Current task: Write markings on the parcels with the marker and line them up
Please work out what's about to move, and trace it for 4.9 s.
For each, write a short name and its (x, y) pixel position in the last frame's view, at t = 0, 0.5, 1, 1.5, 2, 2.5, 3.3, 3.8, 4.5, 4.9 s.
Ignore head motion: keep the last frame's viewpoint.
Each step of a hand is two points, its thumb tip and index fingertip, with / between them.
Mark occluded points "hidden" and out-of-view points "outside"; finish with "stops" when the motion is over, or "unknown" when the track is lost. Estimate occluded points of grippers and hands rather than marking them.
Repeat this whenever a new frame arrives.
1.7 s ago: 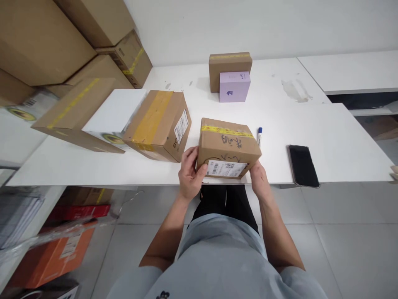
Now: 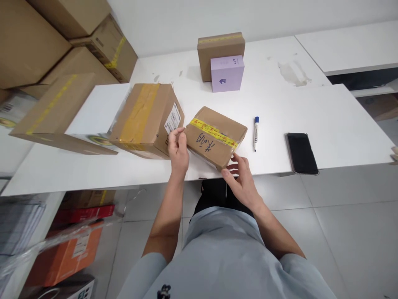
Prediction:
small cardboard parcel with yellow printed tape and handwriting: (215, 138) (216, 133) (216, 132) (212, 132) (213, 131) (212, 130) (215, 132) stops
white marker with blue cap: (256, 134) (256, 134) (253, 129) (216, 152) (206, 144) (200, 148) (257, 139) stops
black smartphone: (302, 153) (302, 153) (302, 153) (302, 153) (302, 153) (302, 153) (302, 153) (302, 153) (299, 154) (252, 168)
left hand: (181, 133)/(182, 129) (221, 161)/(222, 155) (212, 159)/(217, 154) stops
right hand: (223, 170)/(230, 149) (250, 145)/(254, 142) (255, 132)/(258, 137) (246, 132)/(240, 128) (231, 137)/(231, 142) (224, 142)/(227, 146) (255, 140)/(262, 144) (282, 144)/(311, 140) (285, 153)/(303, 149) (241, 182)/(260, 155)

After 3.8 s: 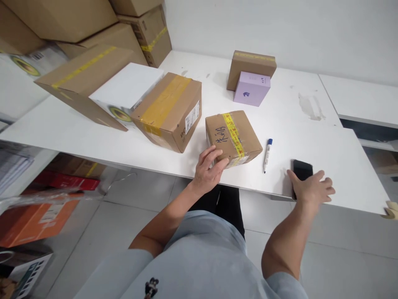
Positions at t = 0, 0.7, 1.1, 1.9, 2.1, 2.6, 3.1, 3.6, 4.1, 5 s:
small cardboard parcel with yellow printed tape and handwriting: (233, 139) (233, 139) (233, 139) (233, 138) (233, 137) (232, 137) (233, 136) (232, 139) (228, 135) (204, 119)
black smartphone: (302, 179) (302, 182) (262, 182) (244, 174) (242, 174) (239, 173) (240, 172) (294, 170) (309, 179) (317, 183)
left hand: (221, 162)/(227, 161) (222, 163)/(227, 161) (223, 163)/(227, 161) (225, 168)/(227, 162) (225, 168)/(227, 164) (224, 167)/(225, 163) (224, 169)/(226, 162) (223, 163)/(227, 161) (210, 153)/(215, 151) (194, 145)/(199, 137)
right hand: (288, 169)/(315, 172) (288, 177)/(306, 179) (244, 193)/(269, 171) (227, 184)/(253, 169) (226, 183)/(252, 169) (224, 180)/(251, 163) (225, 179)/(251, 161) (275, 171)/(302, 166) (294, 172)/(313, 178) (208, 144)/(222, 125)

